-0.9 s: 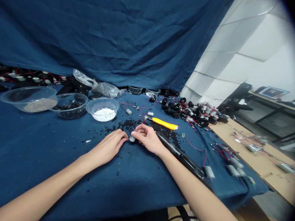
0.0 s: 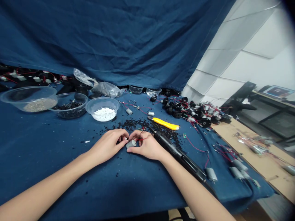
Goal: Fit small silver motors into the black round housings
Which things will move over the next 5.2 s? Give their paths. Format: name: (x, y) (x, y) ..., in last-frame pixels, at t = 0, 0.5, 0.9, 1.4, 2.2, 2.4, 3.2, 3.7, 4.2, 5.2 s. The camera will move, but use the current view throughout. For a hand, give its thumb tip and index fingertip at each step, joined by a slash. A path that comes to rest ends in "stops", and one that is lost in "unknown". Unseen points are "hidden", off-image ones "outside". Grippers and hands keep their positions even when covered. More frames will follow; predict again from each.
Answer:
small silver motor with wires: (131, 144) (131, 141) (130, 139) (129, 140) (132, 141) (132, 141) (133, 143) (135, 135) (134, 138) (134, 140)
left hand: (128, 140)/(129, 141) (131, 138)/(130, 140) (131, 137)/(129, 141) (131, 138)/(127, 141) (131, 138)/(129, 142) (130, 138)/(128, 142) (129, 137)/(126, 139) (131, 142)/(129, 143) (132, 143)/(130, 147) (130, 145)/(128, 149)
right hand: (127, 151)/(129, 141) (127, 147)/(131, 138) (126, 146)/(130, 138) (127, 146)/(130, 138) (130, 147)/(128, 132) (130, 146)/(128, 131) (125, 148)/(134, 144) (130, 137)/(134, 133) (128, 144)/(133, 139) (127, 145)/(134, 144)

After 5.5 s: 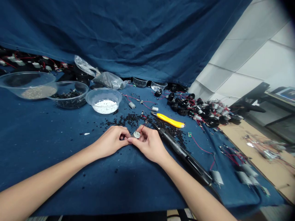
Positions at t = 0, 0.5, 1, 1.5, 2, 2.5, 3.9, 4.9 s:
small silver motor with wires: (136, 135) (135, 136) (137, 133) (137, 135) (137, 134) (137, 134) (141, 128) (140, 129)
left hand: (132, 140)/(129, 145) (132, 140)/(129, 145) (133, 139)/(129, 143) (127, 137)/(135, 134) (130, 141)/(140, 126) (130, 141)/(139, 126) (133, 139)/(138, 125) (136, 134)/(138, 136)
right hand: (129, 139)/(136, 140) (128, 140)/(136, 140) (128, 137)/(136, 137) (132, 140)/(135, 137) (135, 137)/(134, 134) (134, 135)/(135, 134) (137, 129)/(139, 135) (141, 123)/(143, 136)

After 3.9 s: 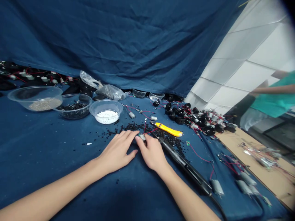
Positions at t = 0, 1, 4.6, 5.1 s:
left hand: (134, 149)/(139, 134) (137, 143)/(138, 145) unknown
right hand: (138, 138)/(139, 144) (141, 133)/(143, 145) (142, 133)/(146, 146) (142, 133)/(146, 146)

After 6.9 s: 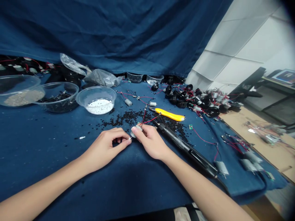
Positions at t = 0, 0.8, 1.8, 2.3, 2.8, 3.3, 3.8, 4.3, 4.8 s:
small silver motor with wires: (136, 131) (133, 133) (131, 135) (131, 135) (131, 136) (130, 137) (130, 136) stops
left hand: (132, 140)/(131, 144) (132, 142)/(130, 148) (127, 142)/(131, 131) (128, 142)/(131, 136) (129, 143)/(130, 138) (126, 144)/(132, 132) (125, 146)/(130, 130) (124, 145)/(129, 131) (122, 144)/(130, 129)
right hand: (132, 127)/(139, 139) (126, 136)/(134, 141) (123, 139)/(129, 139) (125, 139)/(129, 139) (123, 139)/(128, 140) (123, 140)/(128, 137) (127, 140)/(132, 134) stops

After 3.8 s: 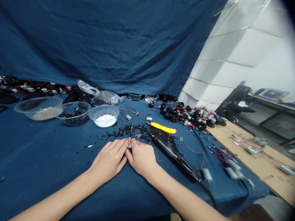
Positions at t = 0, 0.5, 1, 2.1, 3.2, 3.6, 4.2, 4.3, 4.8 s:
small silver motor with wires: (130, 145) (129, 146) (129, 144) (128, 143) (129, 146) (135, 142) (123, 130) stops
yellow utility knife: (162, 128) (162, 128) (162, 128) (162, 128) (162, 128) (162, 128) (161, 127) (160, 127) (168, 118)
tiny white plastic shaft piece: hidden hidden hidden hidden hidden (131, 147) (119, 124) (116, 122) (125, 122)
left hand: (125, 153)/(130, 140) (124, 152)/(129, 140) (123, 151)/(130, 139) (124, 149)/(128, 139) (126, 151)/(127, 147) (133, 147)/(135, 132) (125, 129)/(127, 130) (121, 126)/(124, 128) (125, 130)/(127, 130)
right hand: (127, 148)/(131, 144) (127, 149)/(131, 144) (128, 149)/(130, 143) (128, 148)/(129, 143) (128, 147)/(129, 146) (136, 135)/(132, 145) (163, 129)/(163, 128) (163, 130)/(164, 127) (166, 125)/(166, 125)

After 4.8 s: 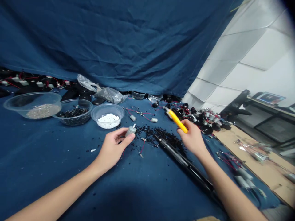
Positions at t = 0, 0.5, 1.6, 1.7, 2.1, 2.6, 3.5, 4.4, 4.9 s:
small silver motor with wires: (131, 132) (131, 135) (129, 134) (129, 134) (129, 134) (143, 151) (130, 135) stops
yellow utility knife: (177, 121) (157, 146) (156, 147) (156, 147) (154, 145) (155, 140) (156, 147) stops
tiny white plastic shaft piece: (134, 126) (135, 133) (133, 133) (134, 134) (133, 133) (151, 151) (135, 133) stops
left hand: (135, 135)/(136, 134) (133, 138)/(135, 129) (132, 138)/(133, 129) (132, 139)/(132, 130) (131, 138)/(132, 131) (143, 152)/(144, 142) (132, 139)/(133, 130) stops
right hand: (175, 129)/(176, 129) (154, 152)/(158, 152) (154, 152)/(160, 155) (155, 152)/(161, 156) (153, 150)/(159, 156) (153, 143)/(158, 151) (155, 150)/(158, 156) (154, 149)/(157, 155) (152, 149)/(157, 155)

